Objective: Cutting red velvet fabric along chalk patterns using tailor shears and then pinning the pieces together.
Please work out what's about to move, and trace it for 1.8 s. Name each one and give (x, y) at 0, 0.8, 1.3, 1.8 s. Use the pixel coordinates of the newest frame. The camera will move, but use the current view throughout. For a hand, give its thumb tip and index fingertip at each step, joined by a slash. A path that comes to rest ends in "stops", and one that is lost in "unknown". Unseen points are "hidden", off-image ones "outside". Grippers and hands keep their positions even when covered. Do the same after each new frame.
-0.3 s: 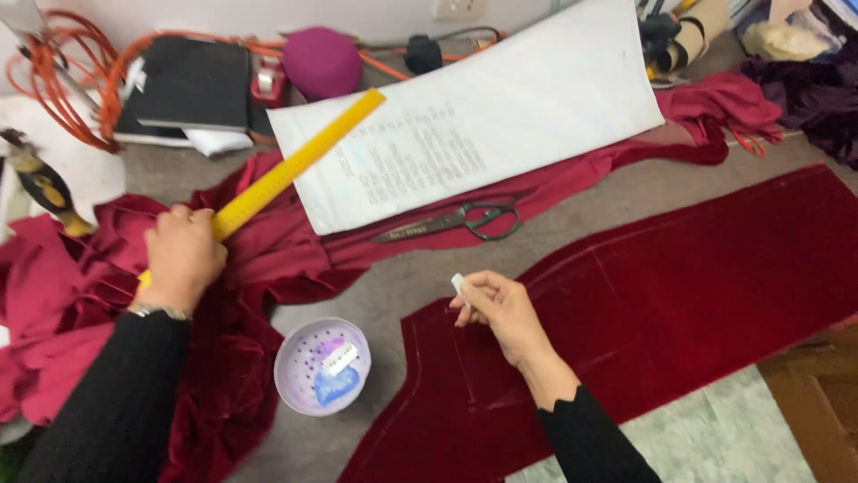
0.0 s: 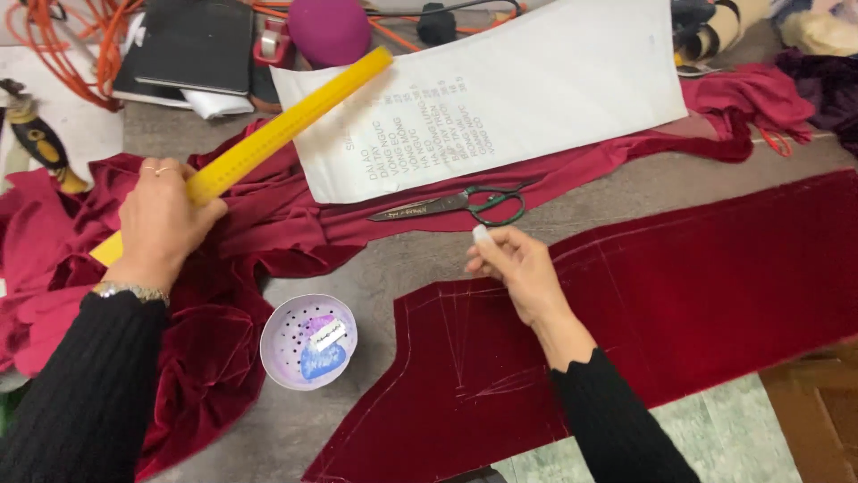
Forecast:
yellow ruler: (244, 156) (553, 183) (566, 199) (520, 240)
white tailor's chalk: (481, 237) (585, 190) (636, 167) (592, 194)
small lavender perforated bowl: (308, 342) (315, 329) (292, 238) hidden
left hand: (220, 205)/(188, 177) (362, 378)/(322, 292) (333, 275)/(289, 192) unknown
right hand: (476, 238)/(471, 247) (603, 131)/(603, 129) (634, 163)/(633, 164) (589, 193)/(584, 191)

